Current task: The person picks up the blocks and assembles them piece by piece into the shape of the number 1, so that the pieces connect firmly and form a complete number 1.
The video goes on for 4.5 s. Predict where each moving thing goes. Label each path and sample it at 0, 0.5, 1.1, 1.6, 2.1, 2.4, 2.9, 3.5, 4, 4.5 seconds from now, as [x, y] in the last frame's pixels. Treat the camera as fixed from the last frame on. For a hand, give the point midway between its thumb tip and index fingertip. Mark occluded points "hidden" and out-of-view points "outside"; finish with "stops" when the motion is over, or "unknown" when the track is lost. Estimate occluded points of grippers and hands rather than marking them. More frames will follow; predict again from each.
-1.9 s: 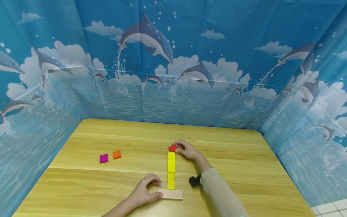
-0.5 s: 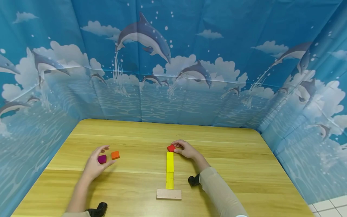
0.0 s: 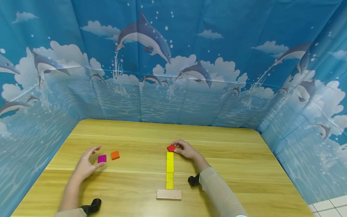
magenta square block: [102, 159] [102, 159] [102, 159] [102, 159] [102, 158] [103, 157] [112, 152] [129, 148] [138, 147] [148, 148]
left hand: [109, 155] [108, 157] [108, 159] [107, 159] [107, 159] [108, 158] [117, 153] [134, 150] [143, 148] [154, 149]

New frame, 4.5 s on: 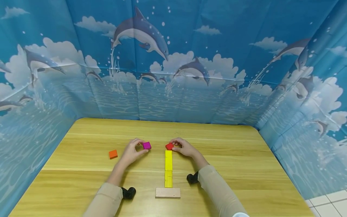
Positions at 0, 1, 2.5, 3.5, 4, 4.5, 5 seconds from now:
magenta square block: [146, 146] [160, 147] [163, 148] stops
left hand: [152, 147] [165, 148] [168, 149] stops

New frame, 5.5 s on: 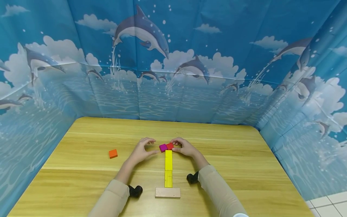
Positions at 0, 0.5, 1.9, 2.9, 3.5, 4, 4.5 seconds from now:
orange square block: [113, 154] [113, 154] [113, 154] [113, 154] [113, 153] [115, 151] [121, 147]
left hand: [162, 146] [150, 146] [120, 150] [117, 154] [118, 154] [119, 152] [125, 149]

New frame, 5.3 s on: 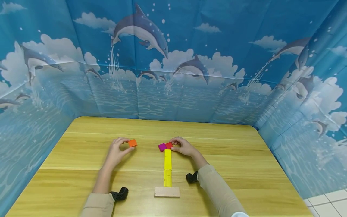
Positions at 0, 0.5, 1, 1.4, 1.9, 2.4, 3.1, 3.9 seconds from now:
orange square block: [132, 143] [141, 144] [150, 145] [153, 147] [156, 150] stops
left hand: [138, 144] [146, 145] [155, 146] [159, 148] [161, 151] stops

